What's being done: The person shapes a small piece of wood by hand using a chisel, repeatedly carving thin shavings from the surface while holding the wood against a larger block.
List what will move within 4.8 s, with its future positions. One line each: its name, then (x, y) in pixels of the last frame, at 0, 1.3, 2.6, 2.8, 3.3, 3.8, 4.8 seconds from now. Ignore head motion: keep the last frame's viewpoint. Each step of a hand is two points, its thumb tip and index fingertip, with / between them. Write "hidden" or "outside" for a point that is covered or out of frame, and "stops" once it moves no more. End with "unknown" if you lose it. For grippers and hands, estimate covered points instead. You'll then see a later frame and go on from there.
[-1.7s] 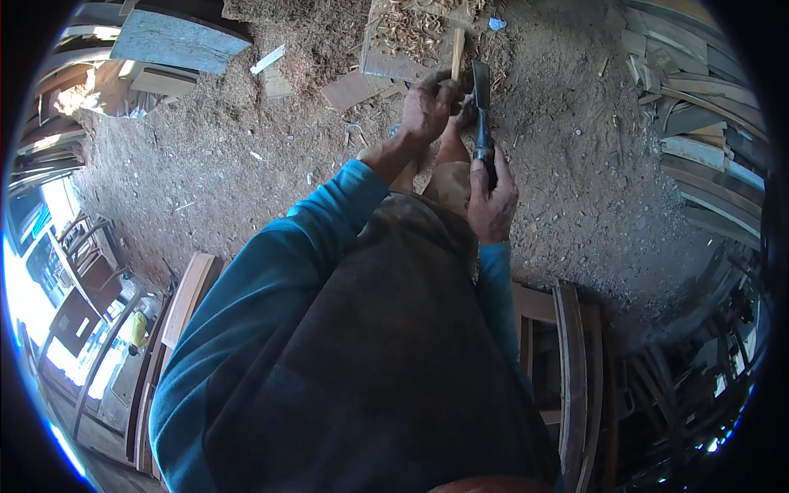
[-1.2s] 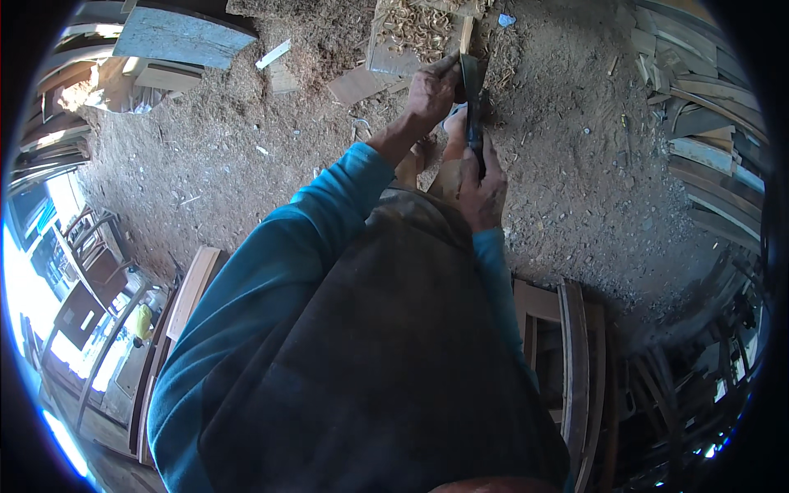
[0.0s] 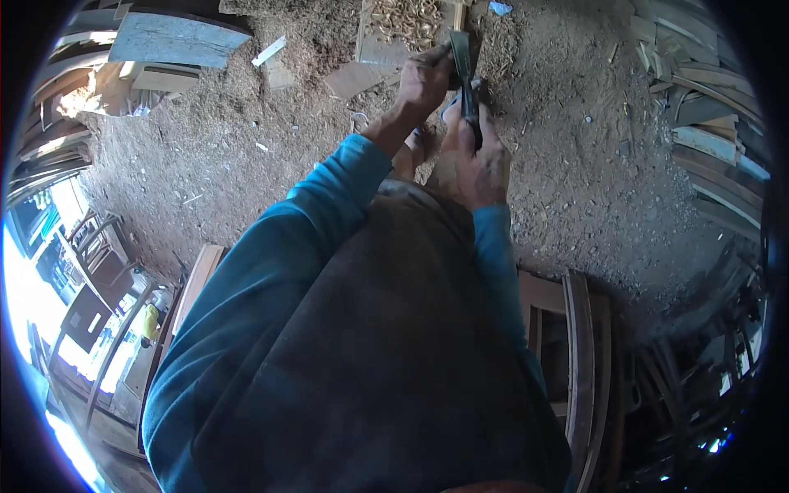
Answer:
wide chisel with dark handle: (467, 90) (458, 99) (477, 60) (479, 58) (470, 94) (468, 75) (466, 106)
right hand: (463, 125)/(479, 107) (455, 135)/(464, 119) (476, 89)/(470, 84) (482, 93)/(482, 78) (467, 137)/(482, 104) (463, 110)/(477, 83) (468, 142)/(480, 115)

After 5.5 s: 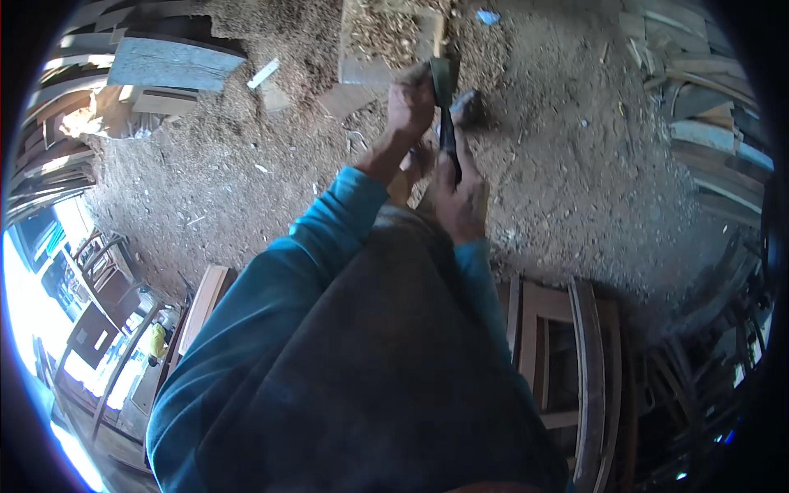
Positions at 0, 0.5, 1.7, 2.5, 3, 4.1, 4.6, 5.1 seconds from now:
wide chisel with dark handle: (446, 120) (446, 72) (443, 126) (447, 86) (447, 112) (449, 110) (449, 82) (448, 113)
right hand: (446, 132)/(456, 108) (445, 99)/(457, 79) (445, 162)/(457, 134) (447, 123)/(456, 102) (453, 141)/(462, 116) (453, 137)/(461, 116) (451, 115)/(458, 98) (454, 132)/(460, 112)

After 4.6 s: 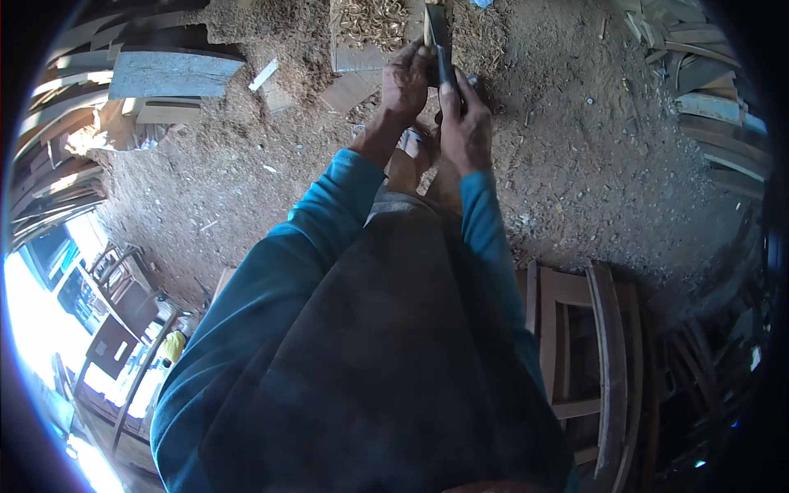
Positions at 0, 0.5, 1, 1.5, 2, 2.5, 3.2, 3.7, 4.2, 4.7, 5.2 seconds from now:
wide chisel with dark handle: (444, 60) (446, 91) (451, 52) (450, 51) (444, 88) (449, 78) (442, 78) (442, 60) (432, 76) (436, 71) (437, 52)
small pale wooden stick: (428, 30) (428, 21) (433, 32) (429, 32) (428, 22) (420, 26) (419, 27) (421, 28) (419, 16) (422, 14) (425, 35)
left hand: (425, 50)/(430, 43) (422, 50)/(429, 45) (429, 50)/(433, 43) (426, 51)/(436, 46) (418, 52)/(433, 55) (411, 46)/(425, 51) (411, 47)/(425, 57) (412, 51)/(427, 67) (413, 49)/(424, 62) stops
right hand: (449, 94)/(455, 76) (454, 110)/(458, 90) (451, 77)/(459, 63) (454, 83)/(461, 69) (445, 117)/(455, 96) (446, 119)/(462, 88) (450, 112)/(461, 90) (445, 92)/(456, 78) (439, 102)/(451, 83) (440, 98)/(454, 76) (437, 86)/(450, 69)

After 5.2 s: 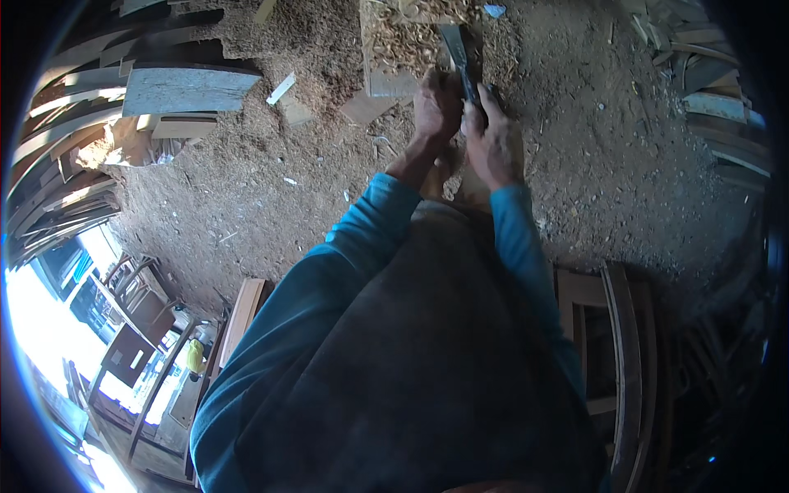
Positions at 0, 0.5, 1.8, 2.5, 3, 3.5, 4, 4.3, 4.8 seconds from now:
wide chisel with dark handle: (466, 79) (472, 86) (545, 86) (554, 148) (559, 158) (495, 130) (484, 118) (477, 126) (475, 80)
small pale wooden stick: (451, 59) (452, 60) (481, 129) (435, 125) (437, 99) (447, 62) (452, 49) (453, 47) (457, 52)
left hand: (455, 79)/(450, 84) (456, 76)/(453, 86) (476, 142)/(482, 125) (405, 163)/(399, 154) (403, 131)/(408, 129) (446, 97)/(447, 87) (458, 78)/(461, 69) (455, 78)/(457, 66) (461, 77)/(465, 66)
right hand: (468, 113)/(477, 95) (475, 113)/(482, 95) (508, 144)/(517, 128) (544, 186)/(546, 176) (551, 203)/(551, 191) (501, 179)/(514, 153) (487, 156)/(498, 131) (481, 170)/(493, 142) (478, 111)/(487, 90)

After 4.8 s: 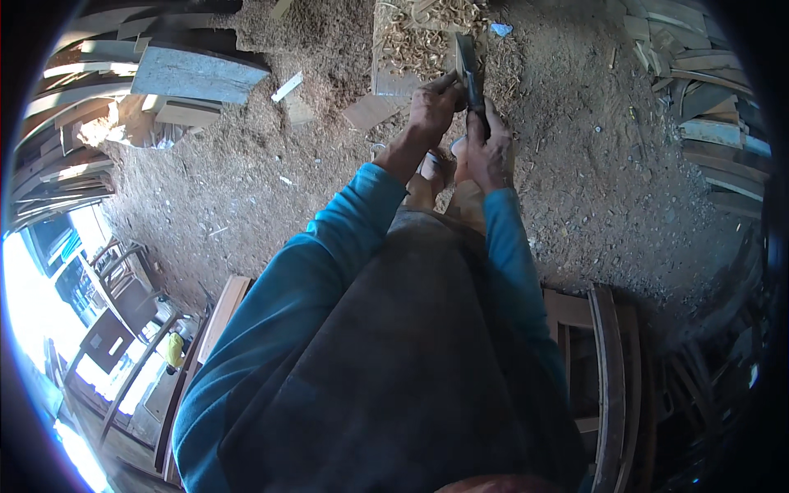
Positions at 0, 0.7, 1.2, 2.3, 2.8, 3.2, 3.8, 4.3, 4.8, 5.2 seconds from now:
wide chisel with dark handle: (473, 86) (470, 87) (469, 112) (474, 124) (484, 88) (470, 128) (470, 120) (473, 106) (477, 118) (482, 98)
small pale wooden stick: (459, 60) (453, 63) (452, 50) (463, 55) (461, 59) (460, 55) (464, 54) (462, 43) (463, 50) (456, 57)
right hand: (474, 116)/(484, 97) (471, 118)/(481, 102) (468, 136)/(481, 120) (472, 155)/(486, 135) (481, 119)/(487, 105) (468, 160)/(483, 138) (465, 153)/(478, 135) (468, 134)/(474, 120) (474, 144)/(487, 125) (480, 128)/(489, 112)

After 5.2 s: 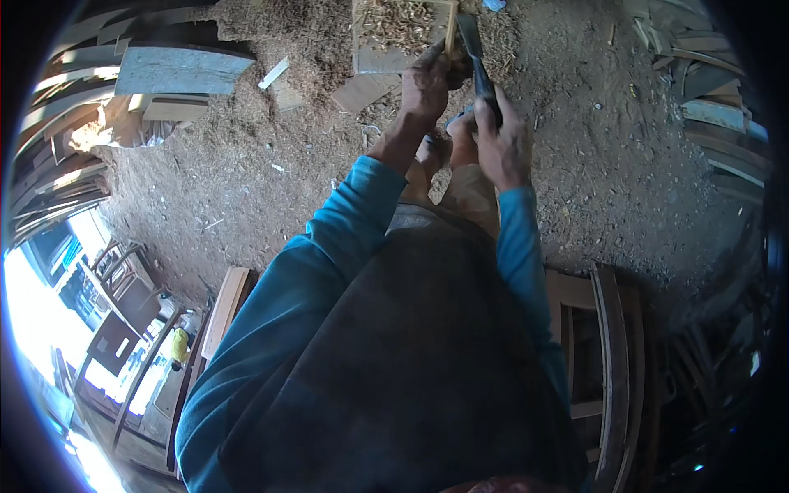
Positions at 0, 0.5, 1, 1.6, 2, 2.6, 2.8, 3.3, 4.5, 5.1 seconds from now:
wide chisel with dark handle: (480, 71) (466, 83) (463, 89) (462, 88) (475, 61) (467, 107) (466, 104) (468, 98) (471, 88) (464, 112)
right hand: (478, 104)/(488, 88) (466, 119)/(473, 102) (464, 114)/(476, 97) (461, 103)/(470, 89) (475, 85)/(484, 74) (467, 142)/(484, 118) (466, 139)/(480, 119) (465, 128)/(478, 112) (468, 116)/(486, 101) (464, 144)/(478, 126)

